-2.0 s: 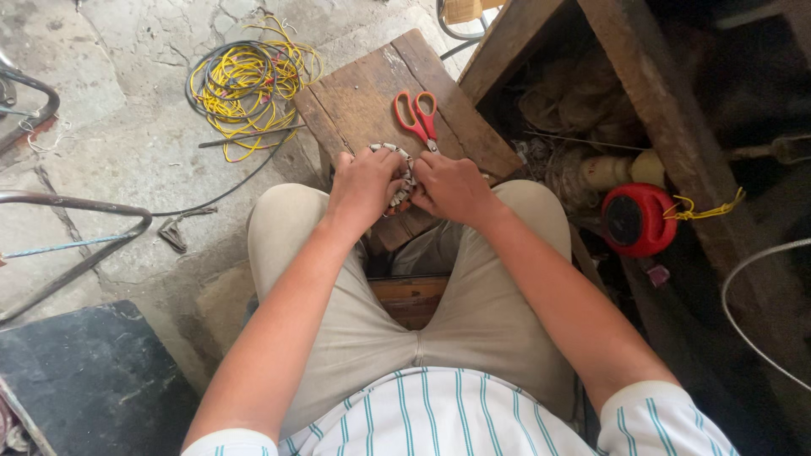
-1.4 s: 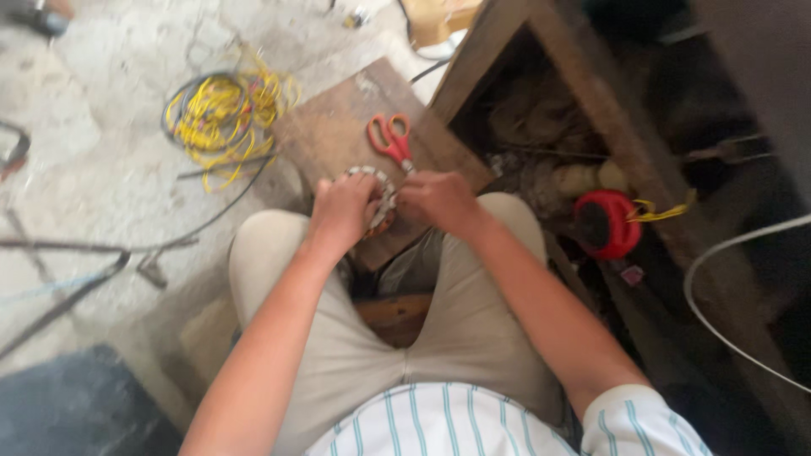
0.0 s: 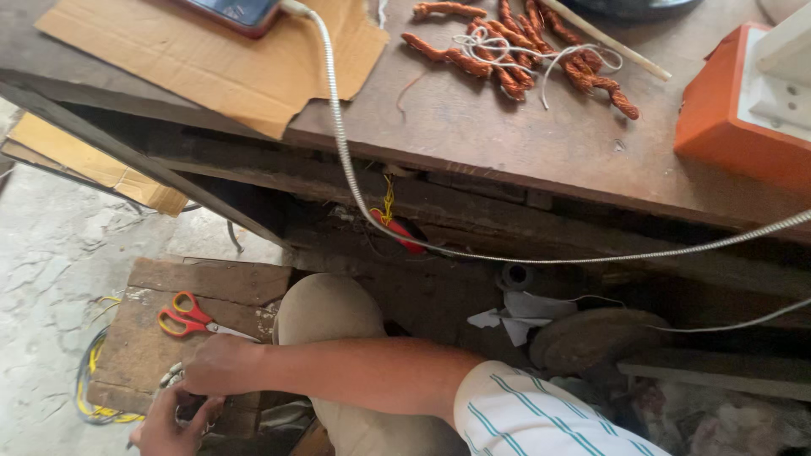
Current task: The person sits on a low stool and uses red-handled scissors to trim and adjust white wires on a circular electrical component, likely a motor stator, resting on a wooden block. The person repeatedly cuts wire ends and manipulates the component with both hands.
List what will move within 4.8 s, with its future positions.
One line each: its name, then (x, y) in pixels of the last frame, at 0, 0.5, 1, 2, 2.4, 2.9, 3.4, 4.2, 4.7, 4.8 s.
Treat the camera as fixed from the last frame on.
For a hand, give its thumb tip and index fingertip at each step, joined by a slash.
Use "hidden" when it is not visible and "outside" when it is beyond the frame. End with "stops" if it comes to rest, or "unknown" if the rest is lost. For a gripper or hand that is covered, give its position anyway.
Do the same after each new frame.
round motor stator: (188, 393) (198, 379) (192, 383) outside outside outside outside outside outside outside
left hand: (219, 402)/(195, 385) (230, 372)/(204, 360) (215, 379)/(209, 363) (217, 386)/(214, 388) (236, 394)/(220, 382) (225, 389)/(211, 387) (225, 381)/(214, 375) (219, 383)/(212, 383) (210, 381)/(224, 380) (207, 378)/(227, 381)
right hand: (208, 385)/(211, 379) (215, 376)/(213, 369) (215, 362)/(217, 354) (250, 380)/(239, 370) (245, 382)/(240, 366) (250, 366)/(246, 353) (239, 377)/(233, 365) (242, 389)/(237, 371) (215, 375)/(224, 370) (207, 374)/(213, 365)

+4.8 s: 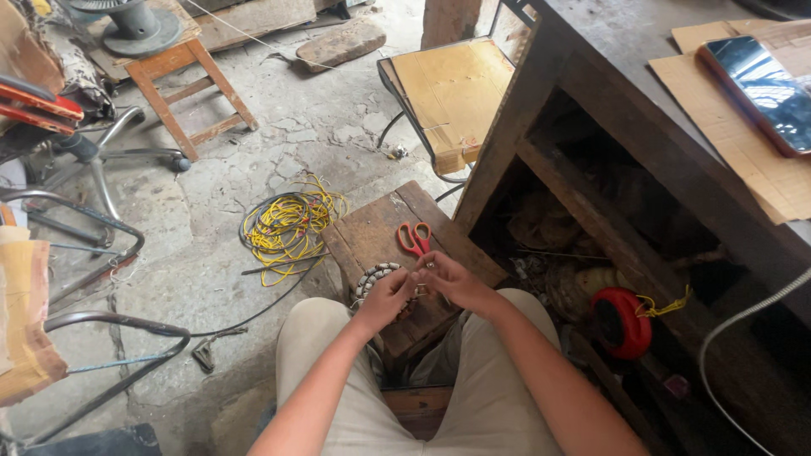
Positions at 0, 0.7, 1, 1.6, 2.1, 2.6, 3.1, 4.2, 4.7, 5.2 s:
red-handled scissors: (421, 250) (421, 250) (421, 250) (421, 250) (421, 250) (421, 250) (421, 250) (410, 231) (417, 249) (413, 250)
round motor stator: (384, 290) (373, 294) (373, 294) (373, 294) (373, 294) (367, 291) stops
thin white wire: hidden (390, 293) (373, 287) (343, 275) (345, 279) (312, 275) stops
left hand: (416, 276)/(409, 290) (403, 261)/(411, 272) (394, 261)/(406, 264) (286, 228)/(295, 226) (338, 245)/(305, 226) (389, 290)/(390, 279) (397, 295)/(401, 292) (388, 297)/(380, 276) stops
right hand: (421, 274)/(418, 272) (434, 277)/(431, 289) (446, 263)/(433, 274) (415, 292)/(417, 285) (408, 295)/(409, 289) (405, 291)/(409, 283) (410, 282)/(412, 275) (415, 274)/(411, 269) (401, 284)/(400, 278) (397, 283)/(395, 276)

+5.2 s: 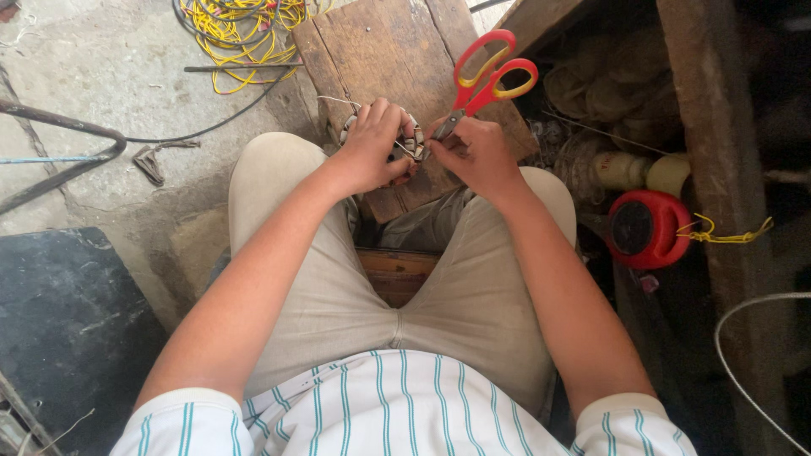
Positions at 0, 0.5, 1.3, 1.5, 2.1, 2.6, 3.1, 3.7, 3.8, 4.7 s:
red-handled scissors: (468, 105) (464, 89) (463, 86) (465, 91) (468, 88) (445, 107) (469, 106) stops
round motor stator: (383, 143) (382, 143) (383, 144) (383, 144) (384, 147) (388, 147) (405, 149) (418, 156) stops
left hand: (406, 165)/(405, 132) (406, 164)/(405, 131) (411, 166)/(405, 132) (408, 163)/(405, 134) (410, 165)/(409, 137) (421, 171)/(442, 155) (438, 168)/(440, 157) (437, 145)/(432, 138) stops
right hand: (431, 146)/(429, 136) (430, 135)/(427, 133) (429, 129)/(427, 140) (431, 129)/(428, 142) (435, 131)/(430, 140) (450, 150)/(466, 146) (465, 147)/(470, 141) (457, 166)/(463, 158) (457, 168)/(463, 160) (451, 164)/(460, 158)

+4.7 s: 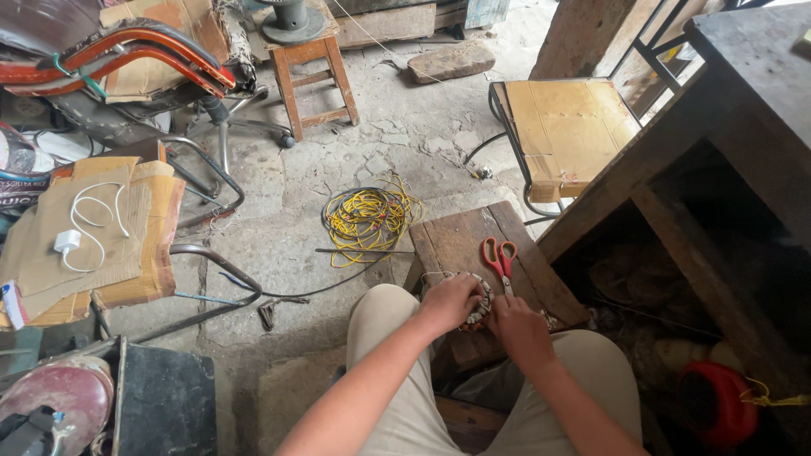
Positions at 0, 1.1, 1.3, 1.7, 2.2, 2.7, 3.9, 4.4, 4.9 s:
left hand: (478, 298)/(476, 293) (475, 302)/(476, 296) (475, 302)/(475, 296) (476, 304)/(475, 297) (472, 311)/(472, 301) (476, 312)/(475, 302) (313, 223)/(350, 198) (357, 256)/(401, 238) (323, 271)/(367, 248)
right hand: (491, 315)/(499, 311) (483, 311)/(490, 309) (482, 310)/(489, 309) (483, 311)/(491, 308) (484, 314)/(492, 311) (480, 308)/(492, 305) (626, 281)/(594, 255) (653, 322)/(591, 280) (667, 325)/(595, 283)

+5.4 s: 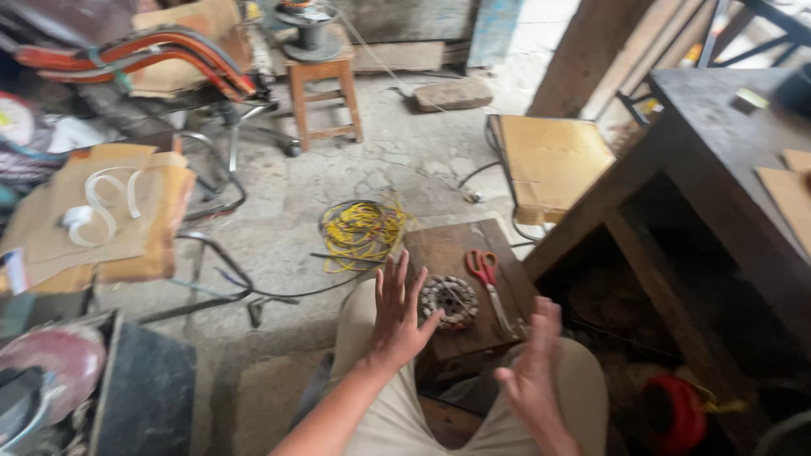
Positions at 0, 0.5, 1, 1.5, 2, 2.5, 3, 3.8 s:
left hand: (445, 313)/(425, 268) (428, 292)/(391, 258) (424, 290)/(399, 258) (308, 283)/(345, 266) (369, 278)/(412, 269) (397, 295)/(417, 294) (398, 303)/(409, 308) (410, 314)/(419, 320)
right hand: (501, 369)/(546, 315) (523, 353)/(582, 314) (513, 347)/(564, 308) (583, 346)/(538, 304) (613, 328)/(543, 294) (618, 323)/(563, 301) (643, 349)/(598, 329) (472, 326)/(478, 305)

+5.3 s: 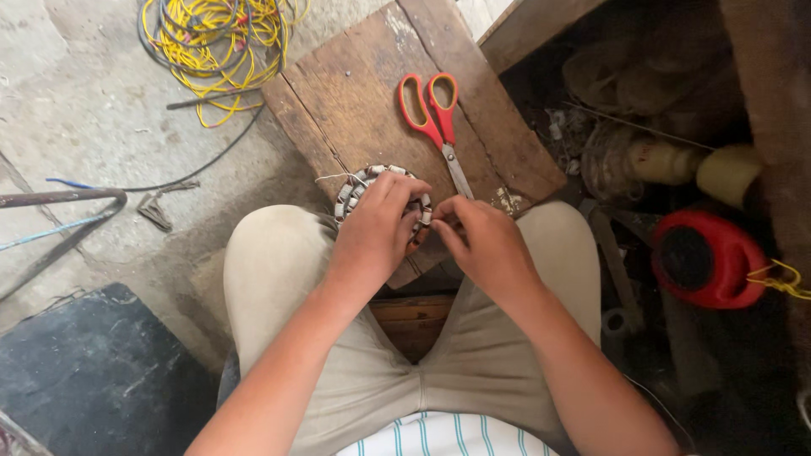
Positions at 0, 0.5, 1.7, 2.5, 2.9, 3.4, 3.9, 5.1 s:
red-handled scissors: (442, 137) (442, 137) (512, 155) (495, 167) (492, 173) (485, 171) (480, 147) (483, 156)
round motor stator: (383, 209) (383, 189) (386, 196) stops
right hand: (436, 226)/(441, 217) (434, 221)/(443, 214) (446, 215)/(450, 201) (436, 217)/(435, 205) (436, 216)/(438, 206) (433, 217)/(435, 206) (432, 211)/(430, 205) (433, 221)/(433, 213)

